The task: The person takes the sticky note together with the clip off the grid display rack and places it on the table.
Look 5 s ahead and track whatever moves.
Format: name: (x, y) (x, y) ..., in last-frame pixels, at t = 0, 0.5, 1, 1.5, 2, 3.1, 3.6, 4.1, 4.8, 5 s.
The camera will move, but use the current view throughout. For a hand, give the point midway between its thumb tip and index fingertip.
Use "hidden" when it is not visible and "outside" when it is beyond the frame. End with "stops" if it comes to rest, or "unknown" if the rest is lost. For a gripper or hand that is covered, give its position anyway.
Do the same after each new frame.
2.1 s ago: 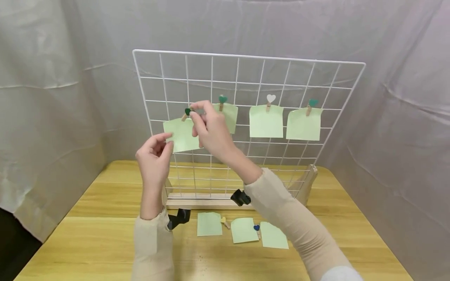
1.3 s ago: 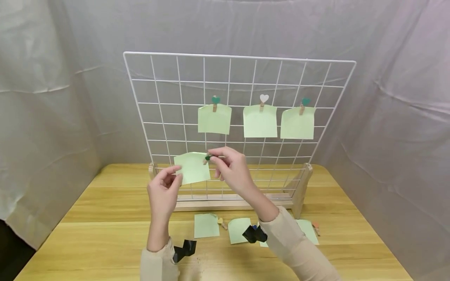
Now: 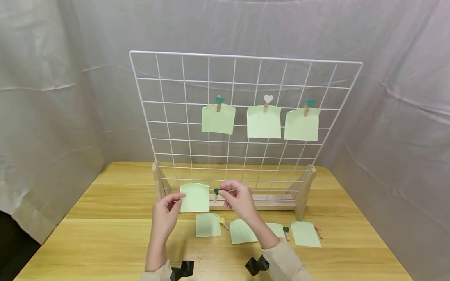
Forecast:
light green sticky note: (195, 197) (186, 204) (180, 210) (173, 218) (173, 223) (176, 225) (177, 225) (178, 228) (181, 231) (181, 231)
dark green heart clip: (217, 194) (211, 203) (203, 213) (195, 220) (192, 223) (191, 231) stops
left hand: (183, 198) (175, 204) (170, 212) (164, 219) (163, 224) (167, 230) (167, 230) (169, 223) (183, 208) (186, 205)
right hand: (220, 190) (214, 199) (206, 209) (198, 216) (195, 220) (194, 226) (195, 226) (198, 223) (202, 201) (202, 194)

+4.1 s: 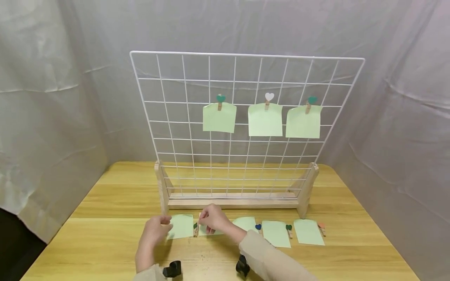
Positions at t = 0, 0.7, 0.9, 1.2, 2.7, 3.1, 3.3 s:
left hand: (172, 222) (186, 207) (189, 204) (194, 197) (205, 147) (206, 138) (204, 129)
right hand: (201, 222) (205, 200) (204, 193) (204, 179) (211, 128) (215, 117) (219, 109)

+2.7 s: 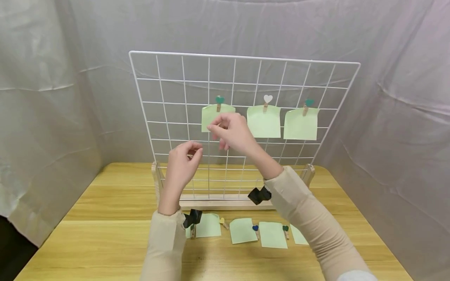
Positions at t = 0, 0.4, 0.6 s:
left hand: (204, 148) (205, 139) (203, 130)
right hand: (210, 129) (214, 119) (218, 110)

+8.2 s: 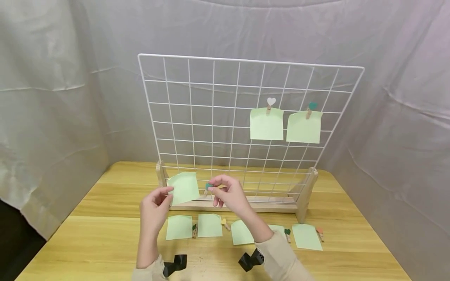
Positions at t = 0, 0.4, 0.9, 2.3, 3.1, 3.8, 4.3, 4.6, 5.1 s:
light green sticky note: (184, 188) (175, 192) (168, 203) (146, 225) (144, 235) (142, 236) (143, 237) stops
teal heart clip: (207, 189) (200, 199) (193, 213) (166, 240) (165, 247) stops
left hand: (174, 192) (165, 197) (157, 207) (136, 230) (134, 238) (132, 243) unknown
right hand: (209, 187) (203, 197) (195, 210) (167, 236) (167, 243) (167, 243) (169, 238) (173, 231) (185, 218)

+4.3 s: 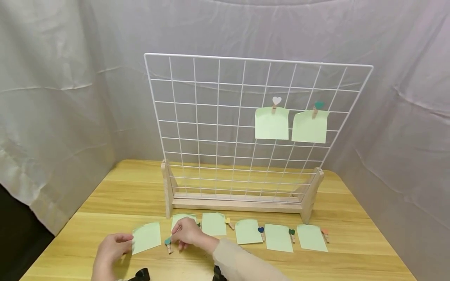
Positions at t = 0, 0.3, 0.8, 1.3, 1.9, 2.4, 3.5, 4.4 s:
right hand: (173, 237) (177, 230) (188, 217) (200, 210) (216, 197) (227, 185) (256, 146) (278, 106)

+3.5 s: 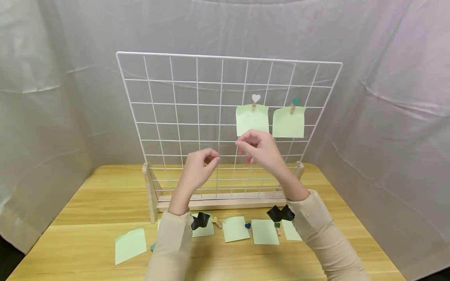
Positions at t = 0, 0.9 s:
left hand: (221, 158) (237, 133)
right hand: (238, 144) (258, 104)

